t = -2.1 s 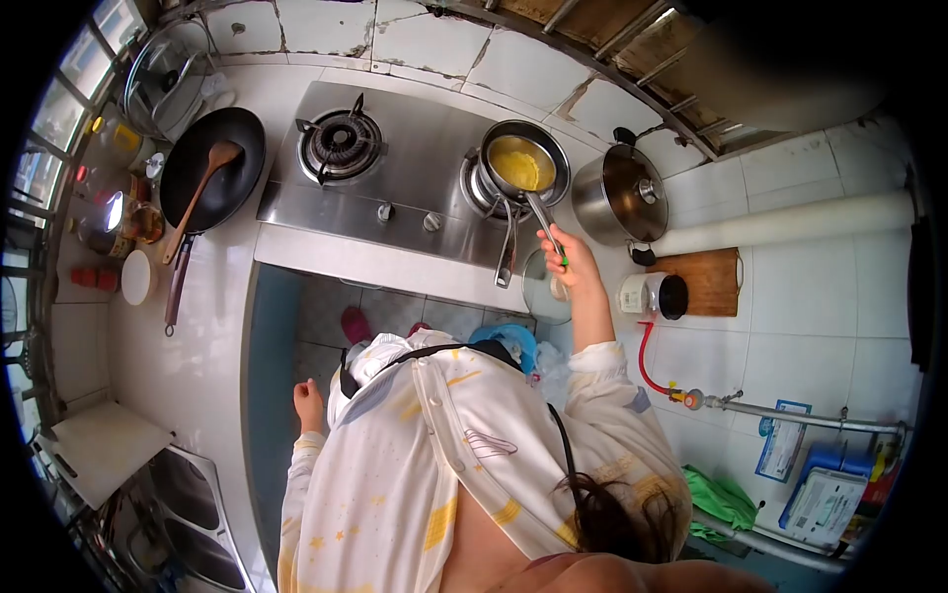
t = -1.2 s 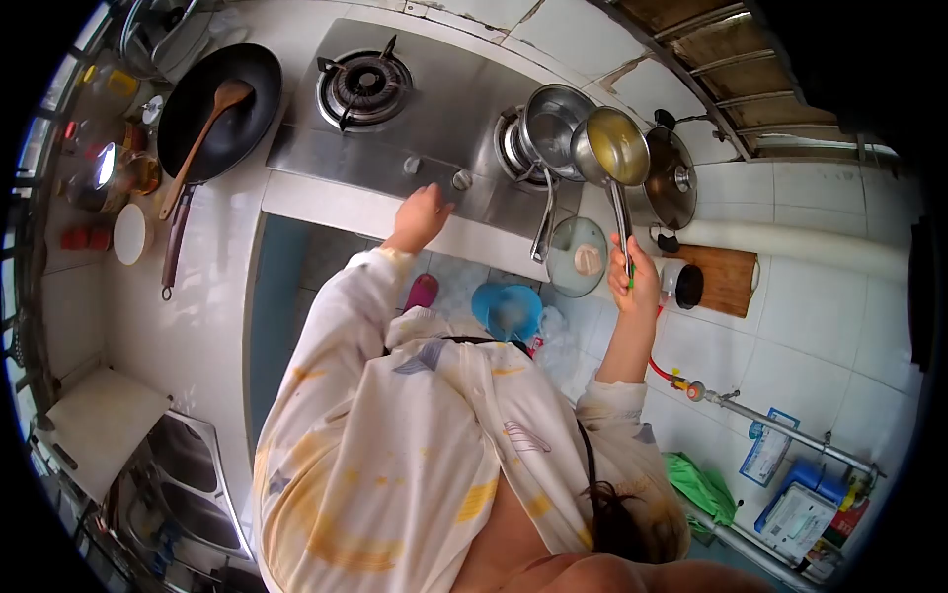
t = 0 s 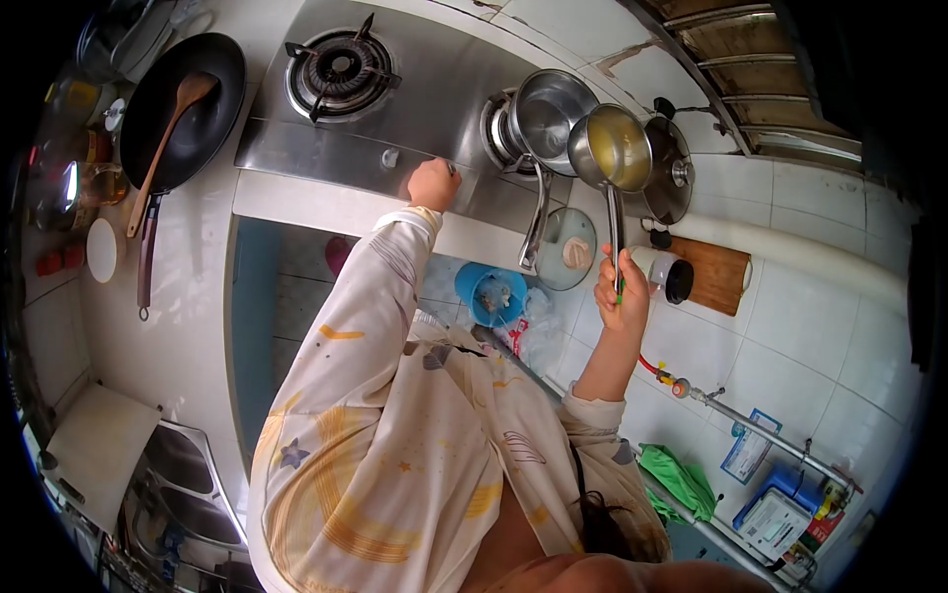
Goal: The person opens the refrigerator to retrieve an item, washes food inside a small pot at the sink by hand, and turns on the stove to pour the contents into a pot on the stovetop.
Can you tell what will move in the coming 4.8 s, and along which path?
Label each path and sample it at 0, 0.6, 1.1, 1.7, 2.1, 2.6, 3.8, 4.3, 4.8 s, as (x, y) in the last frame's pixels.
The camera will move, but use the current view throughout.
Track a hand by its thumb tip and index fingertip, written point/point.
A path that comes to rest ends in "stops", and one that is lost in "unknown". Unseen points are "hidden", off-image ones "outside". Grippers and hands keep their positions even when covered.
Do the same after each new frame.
small steel pot with green-tipped handle: (610, 148) (608, 150) (610, 141) (622, 140) (620, 142) (619, 132) (574, 127) (576, 140) (595, 140)
left hand: (457, 177)/(442, 175) (460, 178)/(440, 176) (342, 298)/(330, 304) (309, 344)/(306, 349) (306, 348)/(304, 354) (309, 342)/(306, 348) (312, 350)/(309, 356) stops
right hand: (630, 253)/(609, 251) (625, 254)/(603, 250) (620, 234)/(602, 237) (617, 230)/(610, 246) (614, 232)/(608, 248) (613, 227)/(610, 240) (585, 207)/(590, 211) (609, 210)/(591, 216) (631, 220)/(608, 224)

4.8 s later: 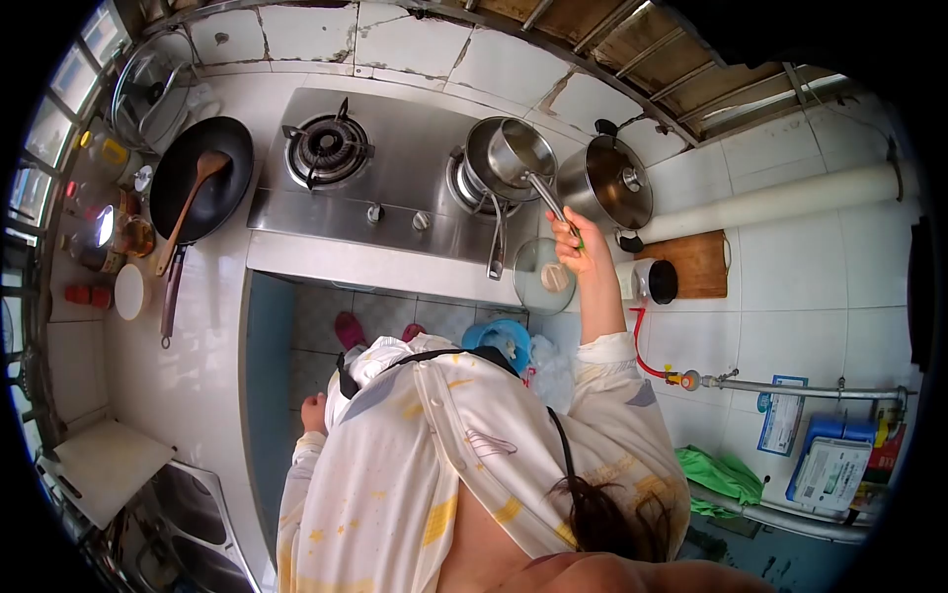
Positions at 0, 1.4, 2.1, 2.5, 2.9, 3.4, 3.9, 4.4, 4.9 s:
small steel pot with green-tipped handle: (520, 153) (541, 150) (545, 150) (530, 155) (509, 153) (507, 153) (539, 148) (544, 153) (548, 148)
right hand: (569, 210)/(551, 218) (560, 227)/(560, 241) (563, 229)/(567, 239) (552, 228)/(557, 235) (535, 223)/(544, 228) (545, 215)/(531, 223) (560, 224)/(554, 233) (563, 231)/(566, 242) (566, 229)/(570, 236)

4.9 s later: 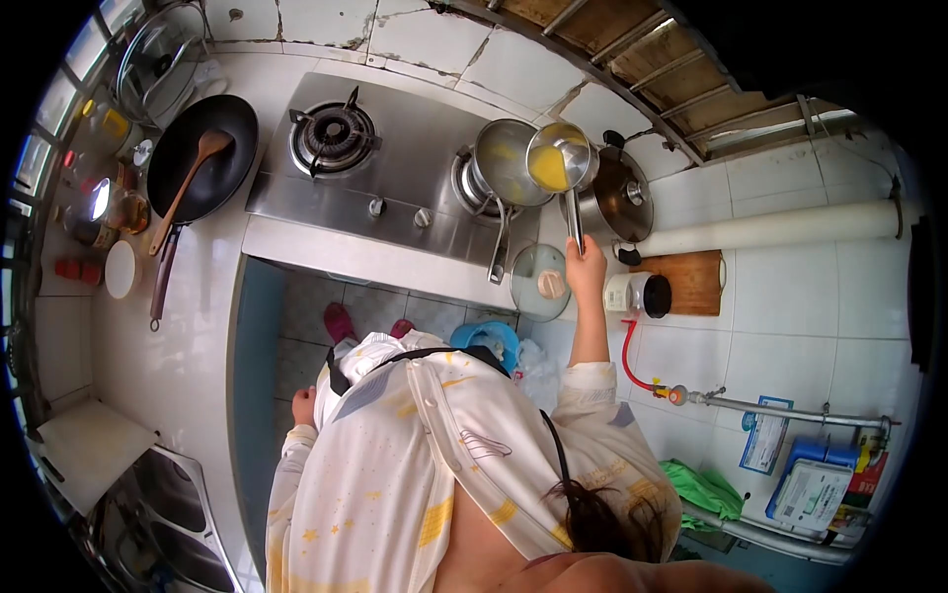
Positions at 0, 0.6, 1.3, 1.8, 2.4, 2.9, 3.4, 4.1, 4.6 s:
small steel pot with green-tipped handle: (560, 157) (544, 152) (514, 153) (544, 156) (562, 147) (565, 148) (549, 153) (508, 157) (528, 162)
right hand: (571, 239)/(574, 246) (560, 230)/(565, 240) (535, 223)/(527, 231) (560, 233)/(548, 237) (570, 233)/(573, 242) (573, 237)/(578, 243) (564, 235)/(569, 242) (530, 230)/(537, 235) (552, 233)/(537, 239)

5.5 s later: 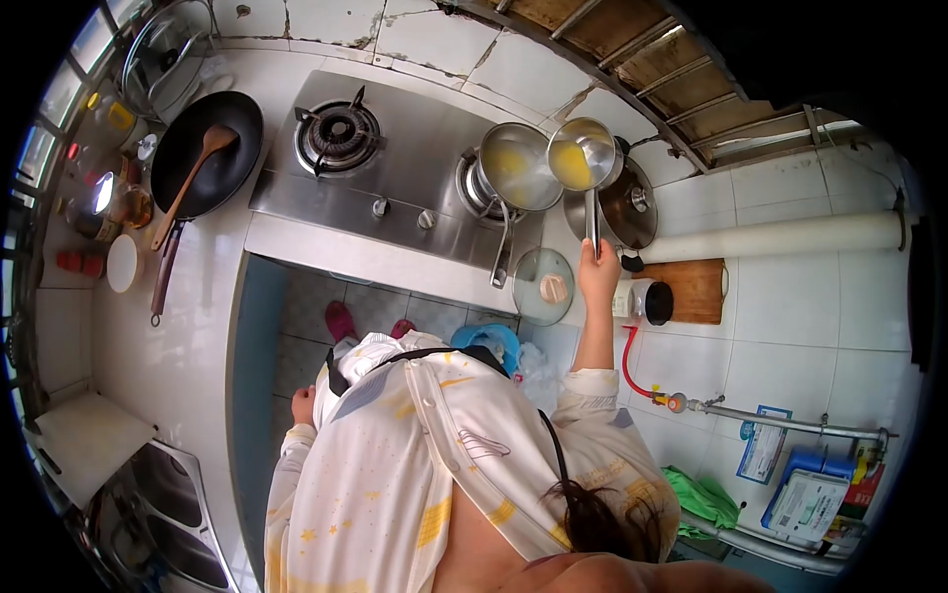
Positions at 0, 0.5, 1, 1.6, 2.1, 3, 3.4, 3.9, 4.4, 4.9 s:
small steel pot with green-tipped handle: (582, 154) (588, 154) (568, 155) (518, 163) (536, 170) (585, 154) (591, 149) (580, 144) (544, 161) (515, 161)
right hand: (586, 241)/(591, 251) (591, 243)/(598, 251) (580, 239)/(585, 247) (540, 239)/(548, 245) (562, 239)/(548, 246) (595, 242)/(597, 254) (598, 241)/(606, 244) (589, 235)/(598, 239) (560, 232)/(570, 223) (536, 229)/(540, 217)

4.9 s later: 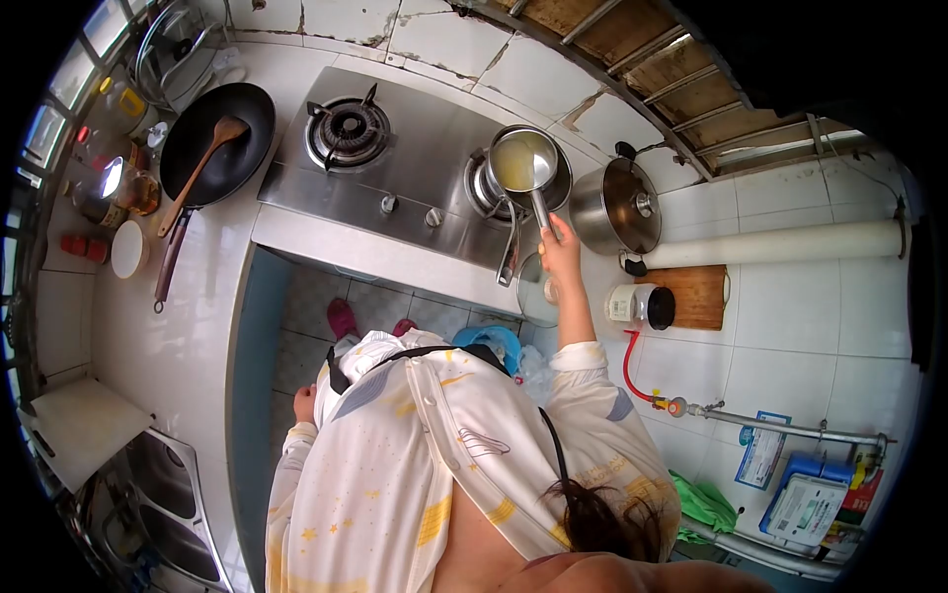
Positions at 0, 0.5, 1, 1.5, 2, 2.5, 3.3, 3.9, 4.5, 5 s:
small steel pot with green-tipped handle: (524, 162) (563, 170) (588, 165) (599, 154) (599, 146) (550, 161) (532, 163) (584, 157) (596, 146) (586, 146)
right hand: (543, 229)/(547, 217) (575, 245)/(579, 234) (594, 248)/(606, 232) (603, 244)/(618, 226) (601, 240)/(617, 222) (564, 237)/(576, 222) (556, 231)/(556, 221) (591, 244)/(603, 228) (600, 237)/(614, 219) (592, 239)/(605, 220)

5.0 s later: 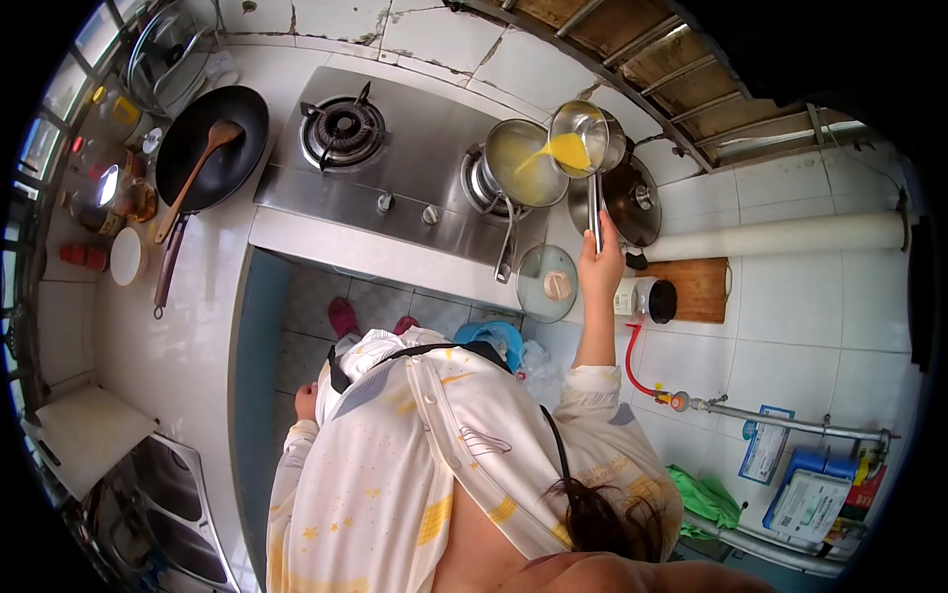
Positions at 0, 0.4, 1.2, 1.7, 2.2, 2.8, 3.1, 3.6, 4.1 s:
small steel pot with green-tipped handle: (582, 139) (556, 152) (533, 156) (576, 153) (578, 151) (584, 150) (571, 143) (536, 162) (528, 159)
right hand: (590, 234)/(603, 215) (568, 231)/(579, 215) (557, 226)/(555, 216) (585, 241)/(593, 226) (589, 237)/(601, 221) (587, 241)/(600, 224) (579, 231)/(592, 214) (550, 238)/(559, 219) (552, 230)/(553, 220)

